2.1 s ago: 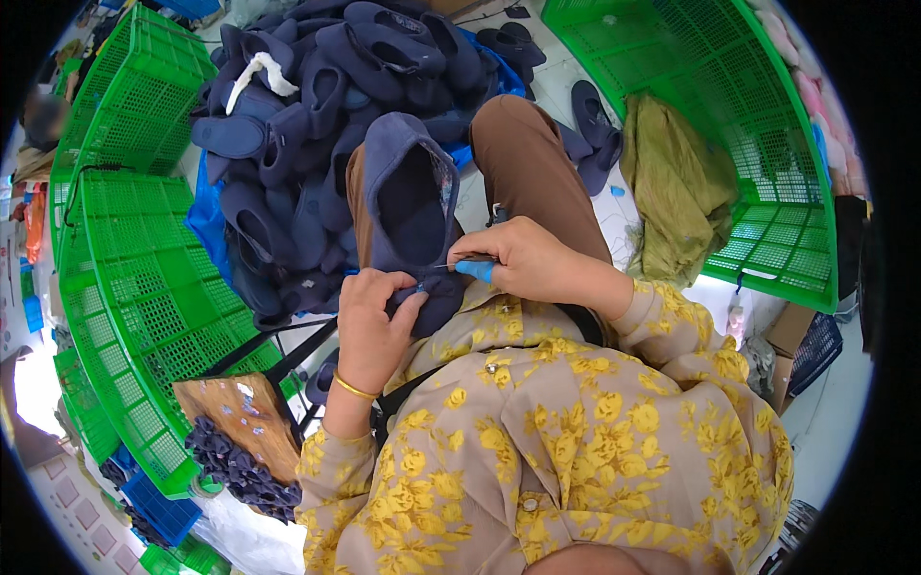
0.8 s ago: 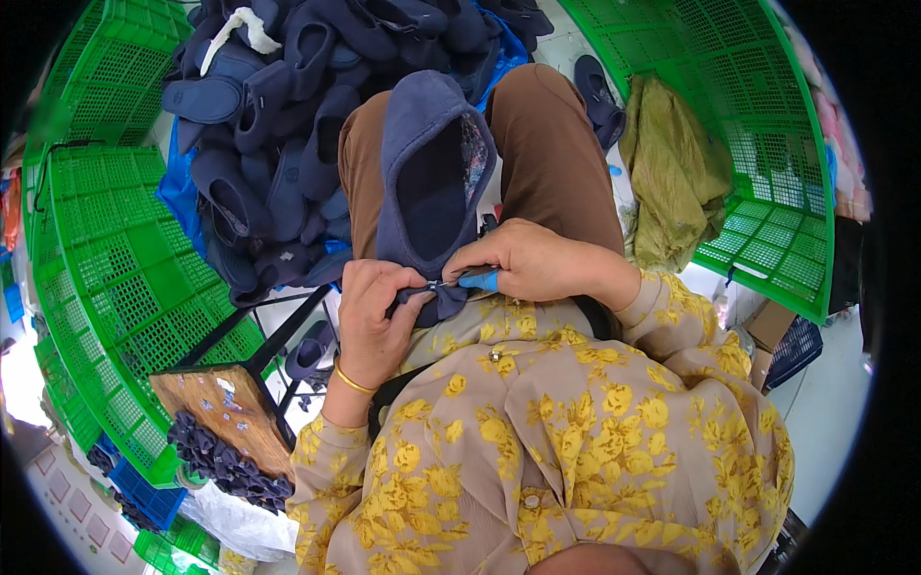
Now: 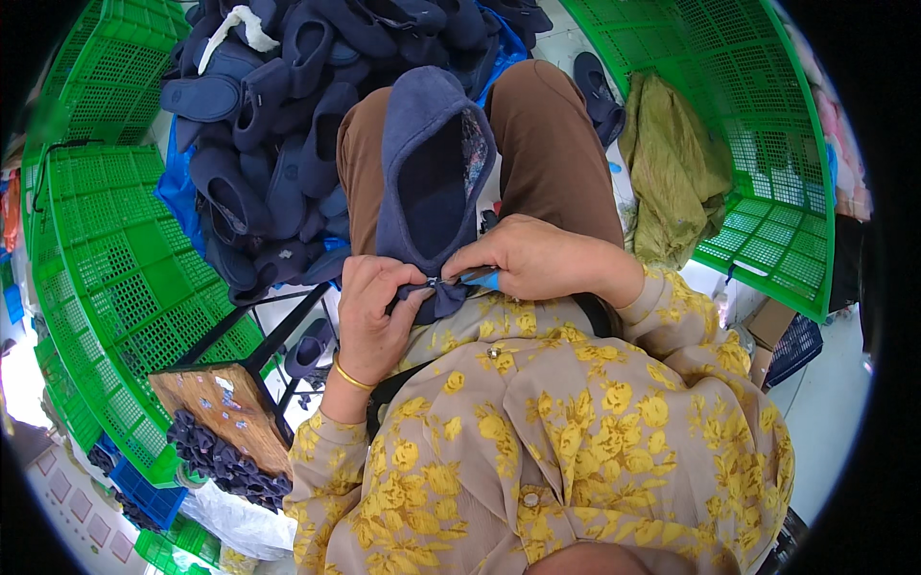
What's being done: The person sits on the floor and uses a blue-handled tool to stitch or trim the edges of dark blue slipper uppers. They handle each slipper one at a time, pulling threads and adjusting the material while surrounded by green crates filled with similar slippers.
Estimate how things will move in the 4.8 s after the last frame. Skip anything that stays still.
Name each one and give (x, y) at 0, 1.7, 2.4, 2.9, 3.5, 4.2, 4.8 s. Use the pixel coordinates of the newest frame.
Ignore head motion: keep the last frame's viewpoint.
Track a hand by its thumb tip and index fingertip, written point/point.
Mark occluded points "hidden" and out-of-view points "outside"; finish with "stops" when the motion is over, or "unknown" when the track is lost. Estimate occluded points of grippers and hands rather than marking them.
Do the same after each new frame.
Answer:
black thread snips: (476, 273) (462, 238) (472, 264) (459, 268) (451, 267) (438, 269) (425, 277)
left hand: (420, 293)/(416, 280) (413, 288)/(412, 273) (411, 292)/(415, 281) (412, 289)/(413, 279) (412, 290)/(411, 282) (413, 290)/(413, 281) (404, 291)/(397, 280)
right hand: (497, 272)/(449, 275) (452, 283)/(441, 281) (474, 274)/(454, 265) (479, 276)/(451, 268) (476, 267)/(438, 262) (459, 269)/(432, 252) (454, 262)/(426, 261)

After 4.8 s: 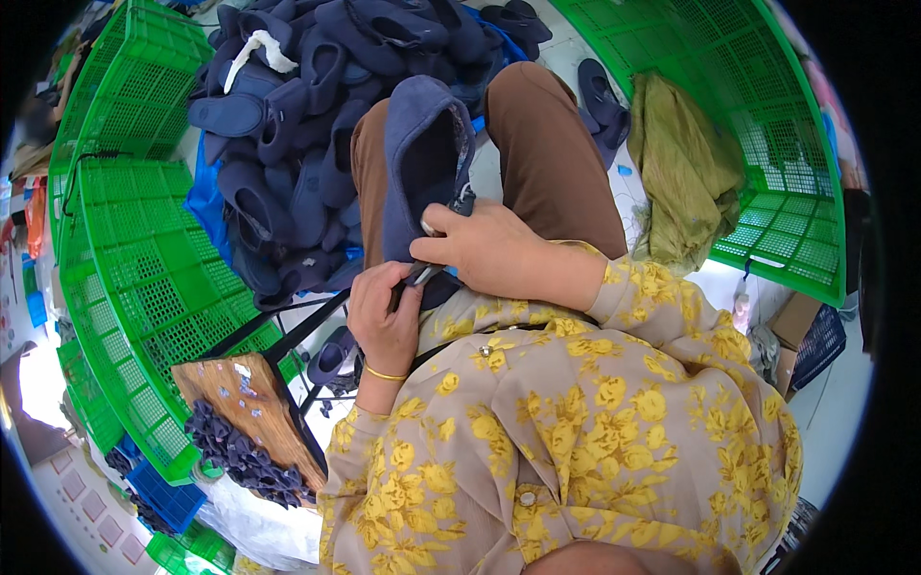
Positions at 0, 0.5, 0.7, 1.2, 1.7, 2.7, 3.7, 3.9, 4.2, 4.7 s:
black thread snips: (429, 266) (515, 173) (469, 264) (460, 268) (456, 266) (450, 264) (451, 261) (449, 260) (449, 262) (440, 260)
left hand: (412, 282)/(404, 270) (417, 280)/(416, 268) (418, 282)/(416, 270) (416, 288)/(417, 273) (416, 286)/(415, 273) (416, 288)/(421, 276) (420, 290)/(424, 280) (423, 291)/(427, 279) (423, 288)/(428, 276) (432, 291)/(439, 282)
right hand: (456, 252)/(429, 250) (462, 204)/(459, 205) (479, 269)/(456, 259) (474, 276)/(461, 269) (474, 276)/(459, 270) (466, 274)/(458, 267) (455, 268)/(449, 254) (457, 270)/(445, 244) (450, 269)/(438, 246) (445, 265)/(435, 253)

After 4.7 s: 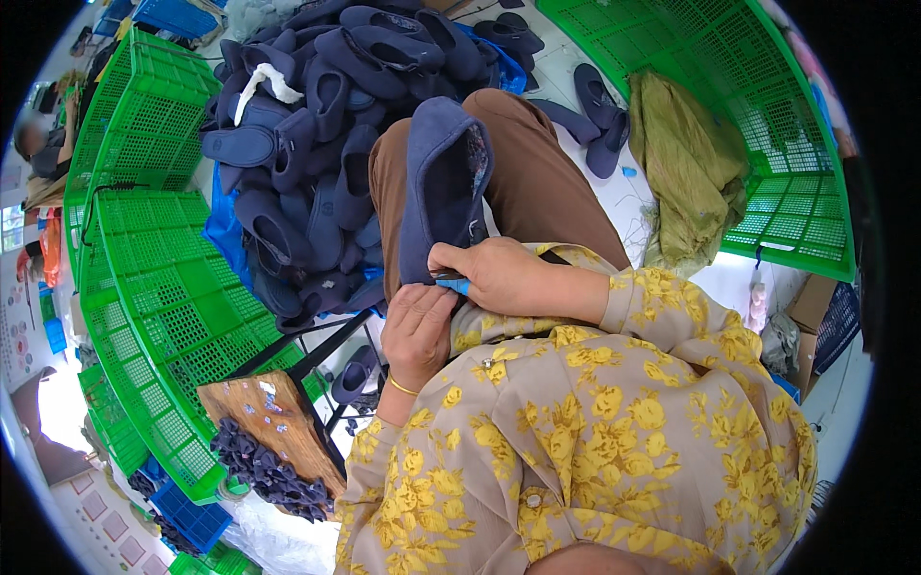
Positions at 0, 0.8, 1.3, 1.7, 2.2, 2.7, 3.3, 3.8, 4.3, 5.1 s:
navy slipper with bow: (445, 200) (444, 198) (443, 196) (453, 199) (469, 235) (464, 232) (476, 236) (483, 233) (489, 235) (495, 229)
black thread snips: (450, 273) (439, 276) (459, 212) (490, 213) (583, 179) (606, 206) (594, 201) (589, 168) (587, 167) (574, 202)
sewing needle with thread: hidden hidden hidden hidden hidden hidden (551, 198) (546, 181) (541, 161) (533, 187)
left hand: (445, 304)/(450, 294) (445, 304)/(451, 294) (442, 300)/(445, 288) (419, 248)/(427, 229) (474, 233)/(462, 219) (441, 163)/(446, 174) (457, 174)/(448, 189) (480, 174)/(479, 180) (473, 174)/(471, 181) (482, 182)/(480, 180)
right hand: (456, 278)/(445, 267) (452, 278)/(438, 275) (430, 227)/(427, 232) (456, 229)/(455, 228) (553, 188)/(544, 188) (579, 213)/(574, 209) (567, 214)/(571, 189) (538, 168)/(562, 186) (542, 178)/(577, 195) (551, 199)/(546, 198)

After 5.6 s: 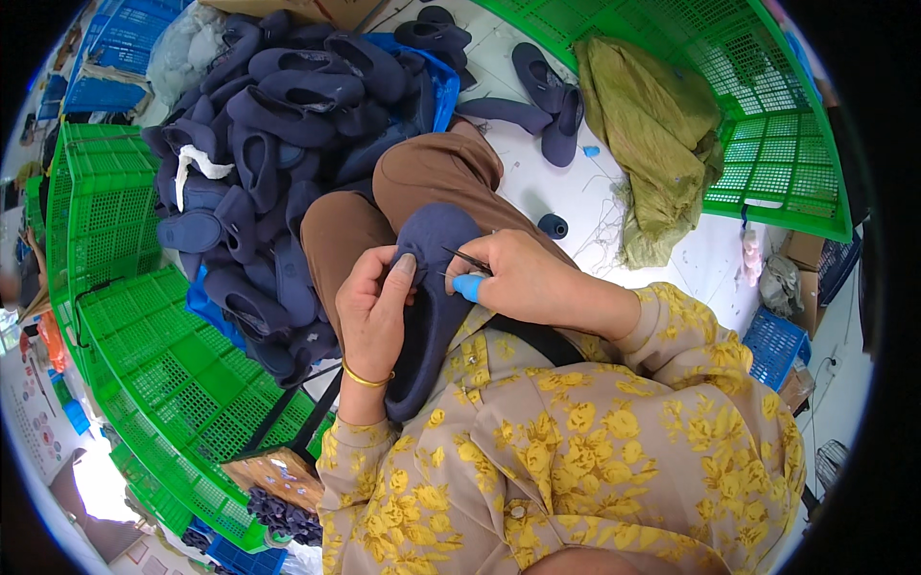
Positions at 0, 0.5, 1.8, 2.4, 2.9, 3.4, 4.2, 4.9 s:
navy slipper with bow: (430, 309) (428, 310) (430, 320) (435, 311) (442, 307) (438, 309) (437, 309) (444, 295)
black thread snips: (473, 262) (481, 267) (434, 266) (528, 211) (514, 469) (511, 456) (512, 178) (549, 163)
left hand: (406, 261)/(412, 259) (402, 259)/(413, 259) (418, 271)/(430, 270) (421, 258)/(425, 266) (429, 256)/(413, 262) (436, 292)/(432, 289) (403, 286)/(407, 284) (433, 262)/(406, 279)
right hand: (462, 281)/(457, 285) (455, 283)/(452, 282) (439, 278)/(434, 256) (472, 241)/(473, 236) (534, 483)/(491, 500) (521, 457)/(476, 483) (481, 188)/(473, 194) (520, 167)/(518, 176)

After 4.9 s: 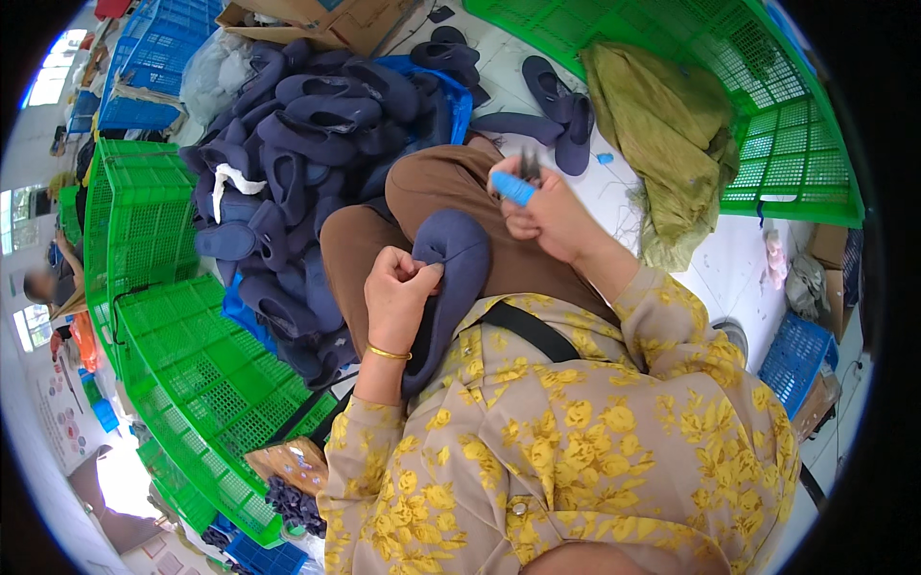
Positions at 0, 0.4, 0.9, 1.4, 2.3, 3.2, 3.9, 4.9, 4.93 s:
navy slipper with bow: (446, 295) (445, 295) (432, 310) (439, 309) (447, 296) (443, 299) (439, 300) (151, 453) (148, 460)
black thread snips: (530, 168) (531, 357) (455, 286) (454, 273) (517, 194) (464, 269) (457, 264) (515, 215) (516, 215)
left hand: (436, 265)/(411, 280) (444, 269)/(435, 288) (426, 293)/(427, 288) (436, 287)/(439, 281) (443, 281)/(437, 275) (429, 268)/(427, 269) (421, 266)/(424, 267) (187, 465)/(185, 456) (180, 479)/(179, 470)
right hand: (503, 174)/(503, 182) (527, 401)/(501, 400) (474, 281)/(442, 278) (459, 287)/(444, 273) (486, 204)/(485, 209) (488, 279)/(479, 259) (482, 272)/(478, 257) (493, 225)/(494, 220) (494, 222)/(496, 217)

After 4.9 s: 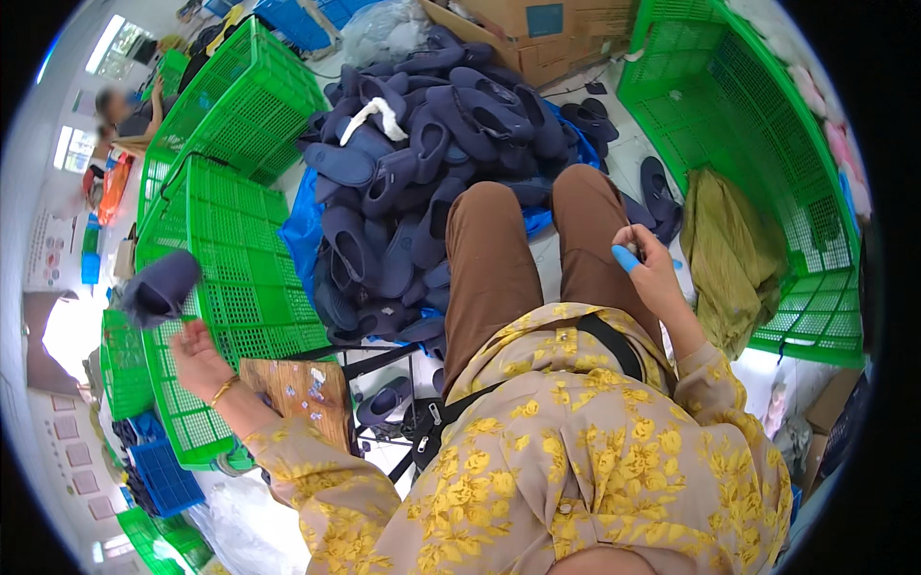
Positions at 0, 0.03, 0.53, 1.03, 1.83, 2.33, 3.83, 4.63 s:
black thread snips: (635, 249) (635, 249) (627, 238) (645, 241) (656, 234) (594, 312) (609, 289) (610, 273)
plain navy slipper: hidden hidden (458, 262) (481, 275) (549, 255) (542, 250) stops
handful of navy fabric bows: hidden hidden hidden hidden hidden hidden (293, 459) (365, 384)
left hand: (189, 325)/(192, 317) (169, 335)/(173, 326) (423, 267)/(425, 267) (468, 292)/(465, 278) (536, 296)/(554, 279) (527, 308)/(531, 298) (313, 465)/(302, 473) (347, 383)/(350, 387)
right hand: (616, 250)/(618, 246) (618, 247)/(620, 244) (621, 235)/(618, 223) (635, 236)/(635, 230) (634, 232)/(634, 229) (594, 319)/(590, 302) (595, 288)/(599, 287) (588, 283)/(590, 282)

